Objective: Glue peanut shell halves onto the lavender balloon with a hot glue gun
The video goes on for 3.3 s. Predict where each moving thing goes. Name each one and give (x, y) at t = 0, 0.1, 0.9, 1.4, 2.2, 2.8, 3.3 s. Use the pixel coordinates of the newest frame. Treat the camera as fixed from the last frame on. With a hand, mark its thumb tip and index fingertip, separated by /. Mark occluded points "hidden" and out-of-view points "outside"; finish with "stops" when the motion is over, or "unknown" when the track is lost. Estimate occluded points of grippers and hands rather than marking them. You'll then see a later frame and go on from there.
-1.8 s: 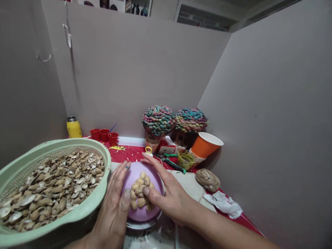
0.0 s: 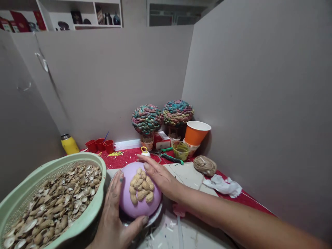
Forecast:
lavender balloon with glued peanut shells: (140, 190) (139, 191) (136, 194) stops
pink hot glue gun: (178, 210) (178, 210) (178, 210) (178, 201) (192, 174) (196, 177) (182, 176)
left hand: (137, 210)/(120, 178) (135, 210)/(119, 179) (131, 205)/(117, 180) (132, 205)/(116, 180) (134, 205)/(119, 180) (136, 209)/(120, 181) (130, 204)/(114, 178)
right hand: (144, 164)/(137, 157) (143, 164)/(136, 157) (182, 195)/(173, 178) (194, 215)/(181, 202) (173, 171)/(170, 181) (174, 179)/(169, 185) (167, 175)/(162, 175)

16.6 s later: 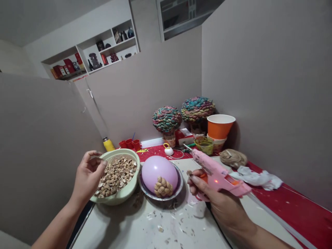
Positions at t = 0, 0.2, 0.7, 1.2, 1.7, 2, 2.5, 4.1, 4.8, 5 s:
lavender balloon with glued peanut shells: (159, 176) (159, 176) (159, 176) (161, 172) (163, 168) (162, 174) (161, 173) stops
pink hot glue gun: (218, 176) (214, 178) (204, 166) (202, 166) (205, 164) (202, 165) (201, 166) hidden (201, 188) (201, 188)
left hand: (111, 164)/(103, 157) (136, 186)/(133, 164) (164, 199)/(152, 170) (165, 185)/(150, 159) (167, 172)/(144, 147) (163, 166)/(149, 150) (162, 183)/(151, 155) (180, 197)/(179, 187) (177, 192)/(176, 191) (180, 191)/(178, 191)
right hand: (193, 176)/(191, 175) (191, 178)/(190, 177) (188, 169)/(184, 166) (188, 170)/(183, 166) (189, 165)/(182, 164) (187, 167)/(182, 166) (186, 168)/(182, 169) unknown

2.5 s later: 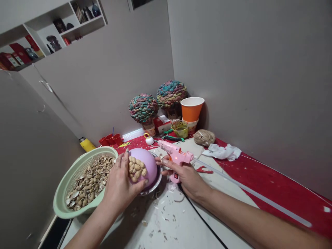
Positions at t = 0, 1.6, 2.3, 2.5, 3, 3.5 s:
pink hot glue gun: (176, 154) hidden (175, 179) (175, 179) (175, 182) (180, 174)
peanut shell half: hidden hidden (152, 190) (154, 190) (154, 193) (130, 182)
left hand: (141, 179)/(128, 151) (154, 196)/(154, 184) (151, 191)/(151, 188) (154, 190)/(154, 187) (156, 196)/(154, 192) (132, 184)/(128, 175)

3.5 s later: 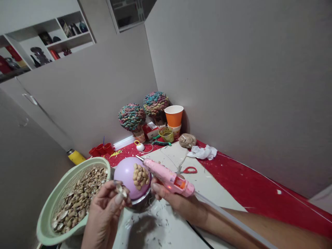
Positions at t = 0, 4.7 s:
pink hot glue gun: (168, 178) (164, 209)
right hand: (152, 184)/(154, 190) (151, 223)/(156, 216)

